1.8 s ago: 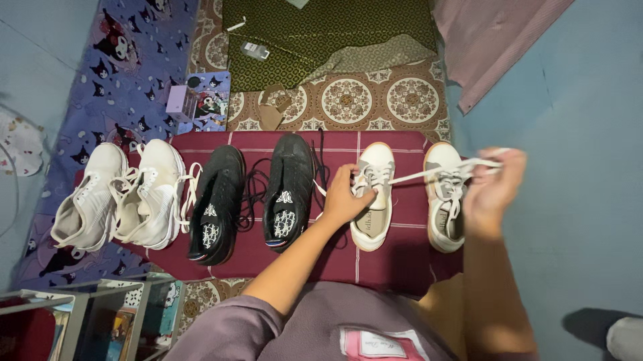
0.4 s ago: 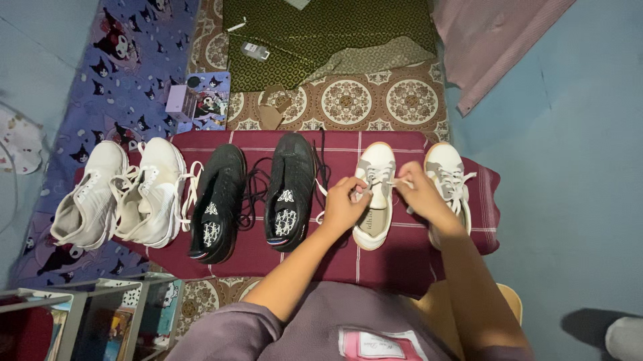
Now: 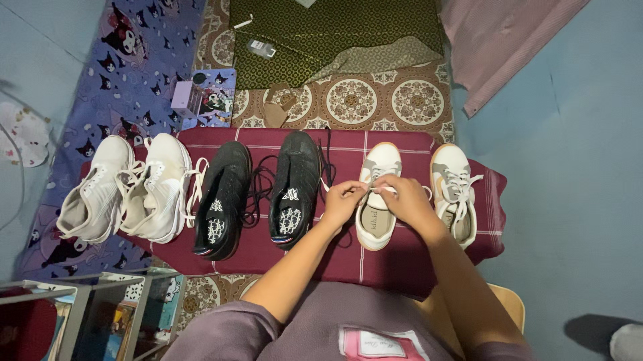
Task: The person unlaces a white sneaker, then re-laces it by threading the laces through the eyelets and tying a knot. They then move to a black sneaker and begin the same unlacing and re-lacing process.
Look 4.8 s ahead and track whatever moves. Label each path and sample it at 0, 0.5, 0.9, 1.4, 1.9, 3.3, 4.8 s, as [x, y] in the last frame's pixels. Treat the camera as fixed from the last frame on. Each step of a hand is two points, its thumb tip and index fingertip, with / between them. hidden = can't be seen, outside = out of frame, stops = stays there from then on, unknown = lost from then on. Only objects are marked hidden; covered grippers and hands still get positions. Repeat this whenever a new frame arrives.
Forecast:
white shoelace: [374, 187] [372, 187] [370, 191] [368, 181] [362, 189] [349, 199] [374, 169]
left hand: [364, 191]/[367, 189] [363, 191]/[368, 187] [365, 195]/[368, 187] [363, 186]/[361, 183] [366, 196]/[367, 185] [350, 229]/[349, 230] [365, 178]/[364, 188]
right hand: [379, 190]/[377, 185] [374, 190]/[373, 178] [375, 193]/[370, 180] [373, 198]/[371, 181] [366, 189]/[362, 176] [364, 192]/[366, 183] [396, 137]/[376, 138]

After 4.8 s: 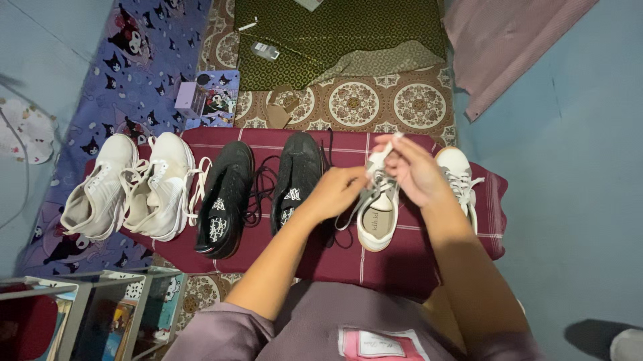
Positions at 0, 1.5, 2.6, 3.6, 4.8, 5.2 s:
white shoelace: [376, 168] [381, 186] [394, 185] [406, 193] [381, 188] [391, 178]
left hand: [367, 178]/[366, 188] [381, 192]/[380, 188] [396, 205]/[395, 175] [387, 202]/[375, 168] [363, 186]/[363, 186] [375, 153]/[384, 159]
right hand: [398, 137]/[378, 138] [385, 198]/[393, 187] [415, 179]/[413, 180] [449, 163]/[446, 165] [390, 201]/[398, 193] [425, 155]/[414, 165]

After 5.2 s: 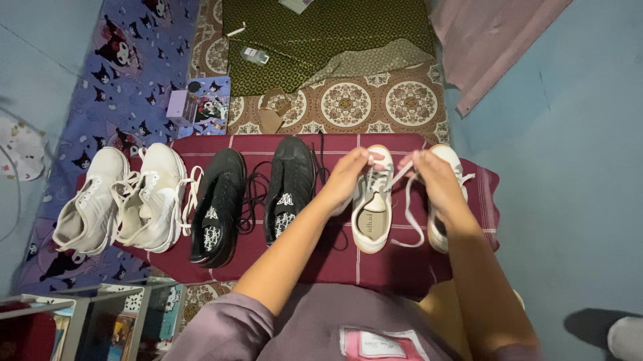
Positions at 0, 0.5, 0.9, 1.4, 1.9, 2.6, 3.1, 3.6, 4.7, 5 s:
white shoelace: [385, 179] [384, 165] [380, 170] [379, 170] [375, 173] [378, 179] [377, 187] [375, 196] [379, 190] [380, 186]
left hand: [367, 155]/[377, 161] [378, 154]/[383, 150] [379, 164]/[384, 152] [377, 164]/[381, 159] [378, 167]/[379, 160] [377, 181]/[378, 174] [357, 203]/[358, 199] [336, 218]/[332, 216] [364, 200]/[361, 194] [372, 182]/[376, 191]
right hand: [417, 156]/[406, 166] [390, 158]/[385, 145] [378, 160]/[379, 151] [385, 155]/[381, 144] [380, 173]/[382, 168] [389, 167]/[383, 167] [417, 155]/[414, 158] [430, 148]/[430, 150] [398, 193]/[395, 193] [407, 183]/[400, 178]

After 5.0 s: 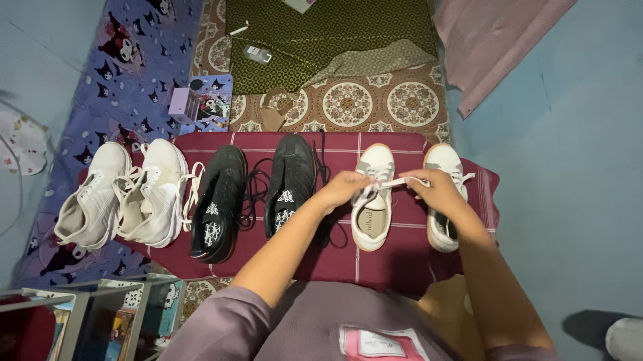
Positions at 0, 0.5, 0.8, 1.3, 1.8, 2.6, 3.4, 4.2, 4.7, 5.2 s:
white shoelace: [381, 185] [383, 183] [379, 182] [373, 184] [379, 183] [387, 186] [384, 170] [380, 173] stops
left hand: [372, 180]/[377, 189] [375, 158]/[388, 174] [369, 168]/[369, 168] [376, 196]/[365, 182] [373, 177]/[377, 178] [388, 213]/[379, 174] [392, 174]/[387, 177] [383, 168]/[382, 169] stops
right hand: [407, 181]/[400, 176] [409, 188]/[404, 185] [408, 198]/[408, 184] [385, 197]/[389, 193] [394, 194]/[393, 192] [398, 200]/[389, 187] [388, 188]/[393, 158] [394, 178]/[392, 174] [383, 184]/[391, 170] [382, 187]/[388, 168]

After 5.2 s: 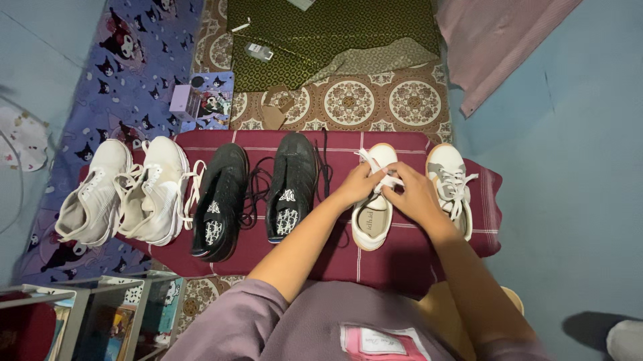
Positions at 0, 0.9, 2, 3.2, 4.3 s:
left hand: [385, 172]/[382, 172] [379, 188]/[363, 158] [376, 190]/[370, 168] [381, 198]/[381, 188] [367, 216]/[360, 197]
right hand: [383, 187]/[389, 168] [384, 191]/[382, 184] [385, 190]/[384, 184] [388, 187]/[387, 178] [392, 167]/[403, 152]

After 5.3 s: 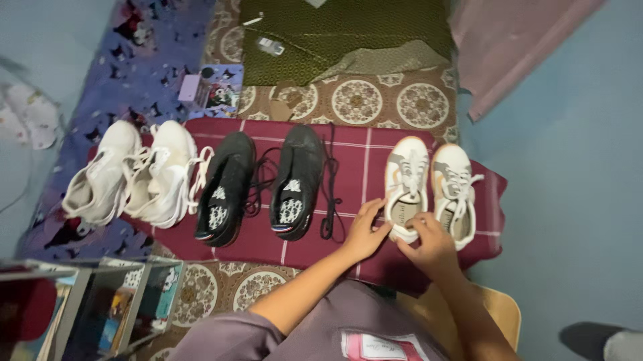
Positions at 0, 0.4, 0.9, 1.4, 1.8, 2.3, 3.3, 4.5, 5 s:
black sneaker: [297, 182] [296, 180] [309, 192] [307, 191] [301, 191] [305, 192] [301, 192] [305, 194] [308, 191]
black shoelace: [332, 191] [332, 191] [334, 185] [335, 182] [345, 180] [329, 173] [317, 156] [322, 156] [311, 160]
left hand: [390, 223]/[387, 201] [319, 208]/[318, 197] [304, 214]/[293, 184] [303, 222]/[294, 189] [305, 201]/[291, 180] [321, 172]/[313, 165] [317, 172]/[314, 165] [315, 169]/[316, 164] [285, 158]/[290, 161]
right hand: [398, 238]/[408, 225] [347, 221]/[349, 212] [346, 207]/[346, 191] [353, 182]/[354, 173] [350, 170]/[350, 168] [329, 161]/[328, 154] [319, 164]/[321, 162] [310, 186]/[323, 169] [327, 172]/[335, 164]

